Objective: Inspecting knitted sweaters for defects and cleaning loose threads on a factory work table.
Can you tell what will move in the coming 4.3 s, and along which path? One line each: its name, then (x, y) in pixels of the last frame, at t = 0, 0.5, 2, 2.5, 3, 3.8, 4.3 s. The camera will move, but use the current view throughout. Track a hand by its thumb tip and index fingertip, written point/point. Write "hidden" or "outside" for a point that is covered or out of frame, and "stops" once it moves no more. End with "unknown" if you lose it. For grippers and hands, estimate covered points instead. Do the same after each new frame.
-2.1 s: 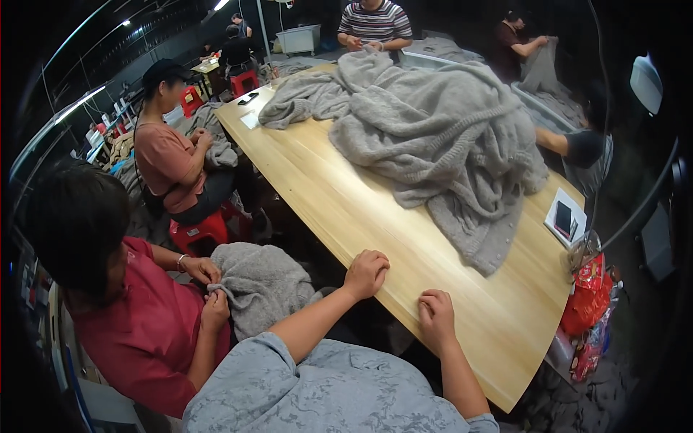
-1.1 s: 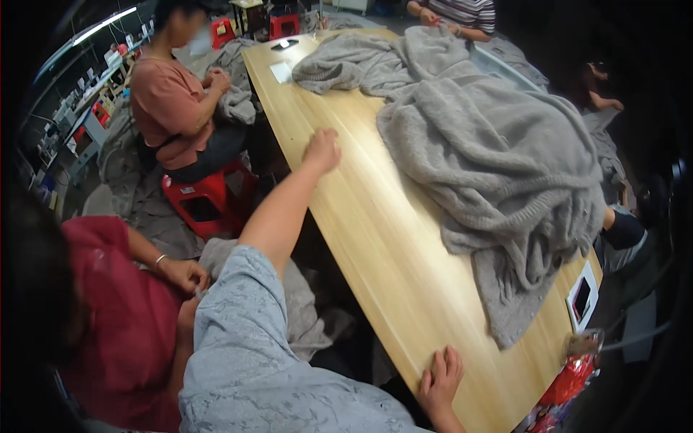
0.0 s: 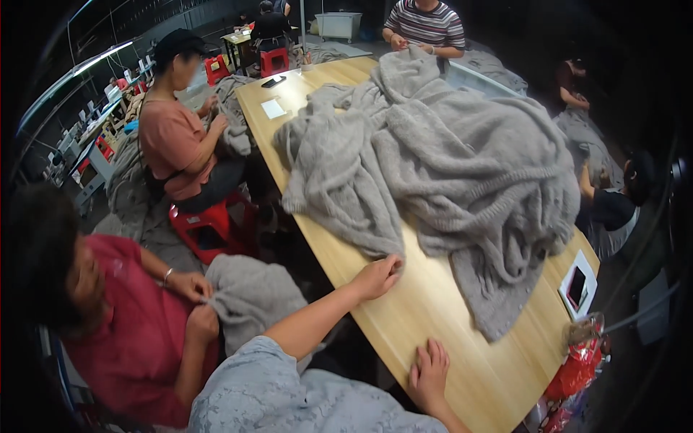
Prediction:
gray knitted button-up sweater: (336, 176) (350, 245) (528, 323) (461, 345) (465, 353) (454, 343) (449, 340)
left hand: (393, 272)/(390, 256) (386, 280)/(388, 245) (519, 225)/(510, 199) (418, 324)/(439, 310) (387, 336)/(390, 320) (415, 317)/(409, 309) (415, 326)/(406, 323)
right hand: (416, 368)/(423, 349) (403, 332)/(410, 311) (593, 187)/(594, 171) (401, 389)/(421, 365) (489, 398)/(491, 385) (415, 321)/(421, 313) (412, 329)/(412, 326)

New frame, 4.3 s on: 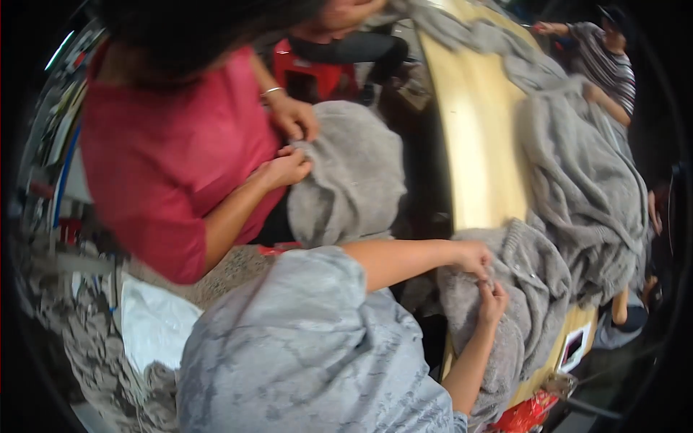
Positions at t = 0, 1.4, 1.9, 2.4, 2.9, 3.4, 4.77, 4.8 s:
gray knitted button-up sweater: (518, 309) (508, 302) (502, 320) (502, 316) (507, 319) (498, 313) (516, 311) (516, 308)
left hand: (483, 279)/(476, 272) (477, 258)/(485, 255) (461, 266)/(474, 259) (462, 269)/(473, 263) (462, 269)/(472, 263) (467, 267)/(474, 261) (479, 249)/(478, 245) (479, 249)/(478, 245)
right hand: (478, 281)/(479, 277) (514, 318)/(521, 308) (510, 282)/(511, 273) (499, 271)/(500, 268) (518, 276)/(513, 276) (489, 250)/(490, 245) (517, 224)/(522, 208) (507, 233)/(514, 220)

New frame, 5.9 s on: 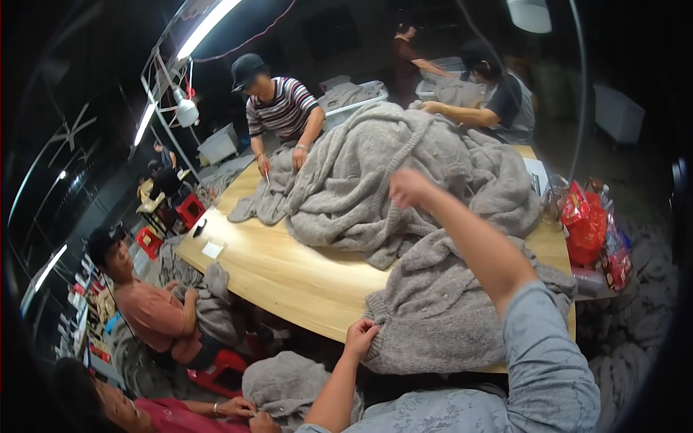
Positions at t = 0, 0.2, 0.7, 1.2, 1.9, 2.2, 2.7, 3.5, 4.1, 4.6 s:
gray knitted button-up sweater: (455, 309) (463, 293) (460, 295) (463, 294) (443, 289) (453, 302) (448, 305) (457, 299) (459, 303) (455, 307)
left hand: (379, 326)/(377, 326) (384, 327)/(381, 326) (386, 323)/(386, 322) (387, 321)/(387, 319) (390, 313)/(385, 308) (391, 315)/(387, 312) (378, 330)/(377, 321) (398, 328)/(394, 327) (399, 333)/(395, 328) (399, 335)/(400, 329)
right hand: (393, 191)/(391, 194) (385, 321)/(384, 311) (390, 319)/(392, 318) (394, 317)/(396, 317) (400, 310)/(401, 307) (398, 324)/(395, 319) (421, 329)/(420, 321) (402, 330)/(406, 327) (404, 332)/(407, 330) (400, 321)/(403, 318)

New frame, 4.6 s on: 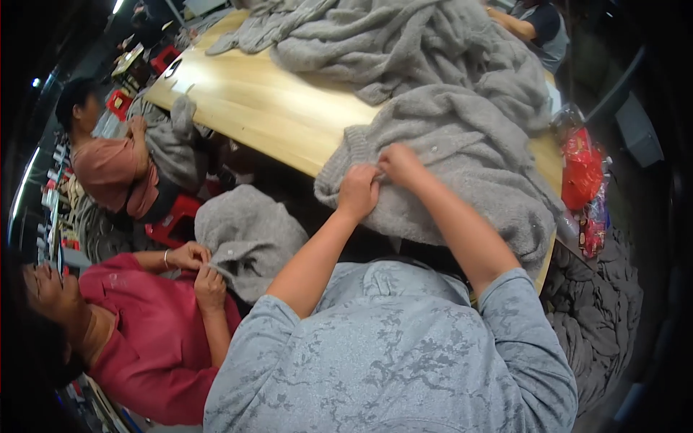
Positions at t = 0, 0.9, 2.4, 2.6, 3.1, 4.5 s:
gray knitted button-up sweater: (444, 170) (460, 172) (441, 162) (440, 160) (437, 169) (464, 173)
left hand: (376, 183)/(378, 175) (370, 176)/(370, 168) (388, 152)/(386, 150) (390, 155)/(391, 152) (391, 161)/(390, 159) (398, 176)/(395, 177)
right hand: (380, 167)/(383, 166) (371, 164)/(377, 170) (398, 149)/(398, 153) (400, 150)/(401, 155) (400, 156)/(401, 159) (404, 181)/(409, 175)

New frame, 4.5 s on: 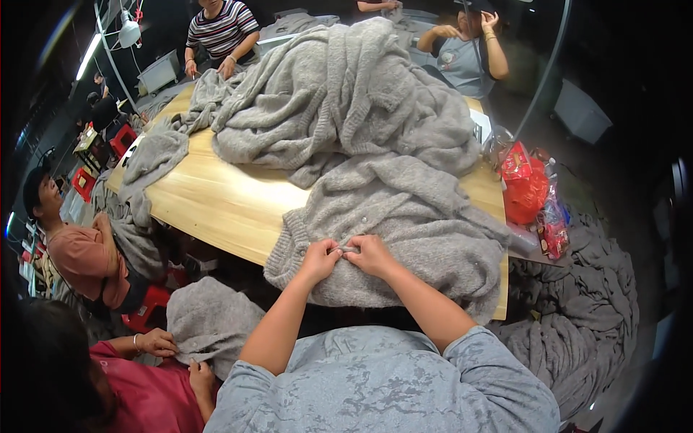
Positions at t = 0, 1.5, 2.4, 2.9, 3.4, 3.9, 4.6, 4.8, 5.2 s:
gray knitted button-up sweater: (401, 233) (390, 230) (390, 229) (387, 232) (381, 234) (381, 233) (389, 235) stops
left hand: (340, 250)/(337, 252) (340, 253)/(343, 246) (342, 251)/(344, 241) (340, 248)/(343, 240) (340, 249)/(341, 245) (339, 247)/(340, 245) (351, 246)/(354, 235) (364, 248)/(364, 240) (362, 245)/(360, 247)
right hand: (345, 254)/(349, 248) (347, 243)/(348, 240) (348, 249)/(353, 243) (347, 245)/(351, 243) (350, 246)/(352, 244) (349, 241)/(350, 243) (399, 246)/(404, 240) (393, 238)/(396, 232) (365, 251)/(372, 250)

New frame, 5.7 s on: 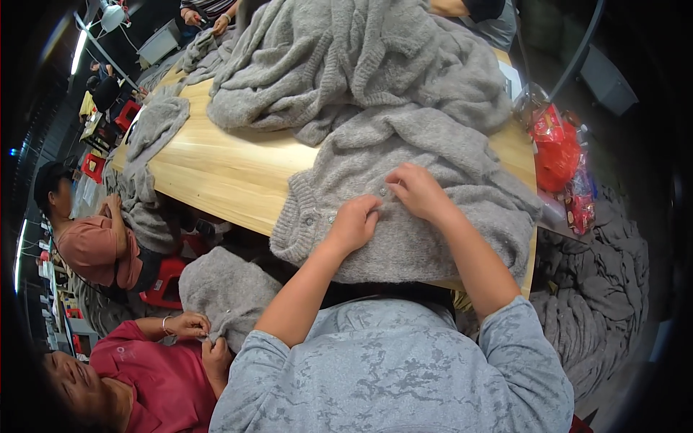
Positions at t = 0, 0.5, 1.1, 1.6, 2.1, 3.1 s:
gray knitted button-up sweater: (409, 200) (425, 194) (426, 199) (425, 198) (412, 199) (413, 199)
left hand: (379, 215)/(379, 208) (371, 211)/(374, 202) (372, 213)/(373, 205) (371, 210)/(372, 208) (372, 212)/(373, 210) (316, 231)/(304, 211)
right hand: (389, 193)/(391, 189) (376, 194)/(381, 196) (381, 214)/(386, 207) (384, 206)/(386, 205) (388, 212)/(390, 212) (372, 232)/(357, 190)

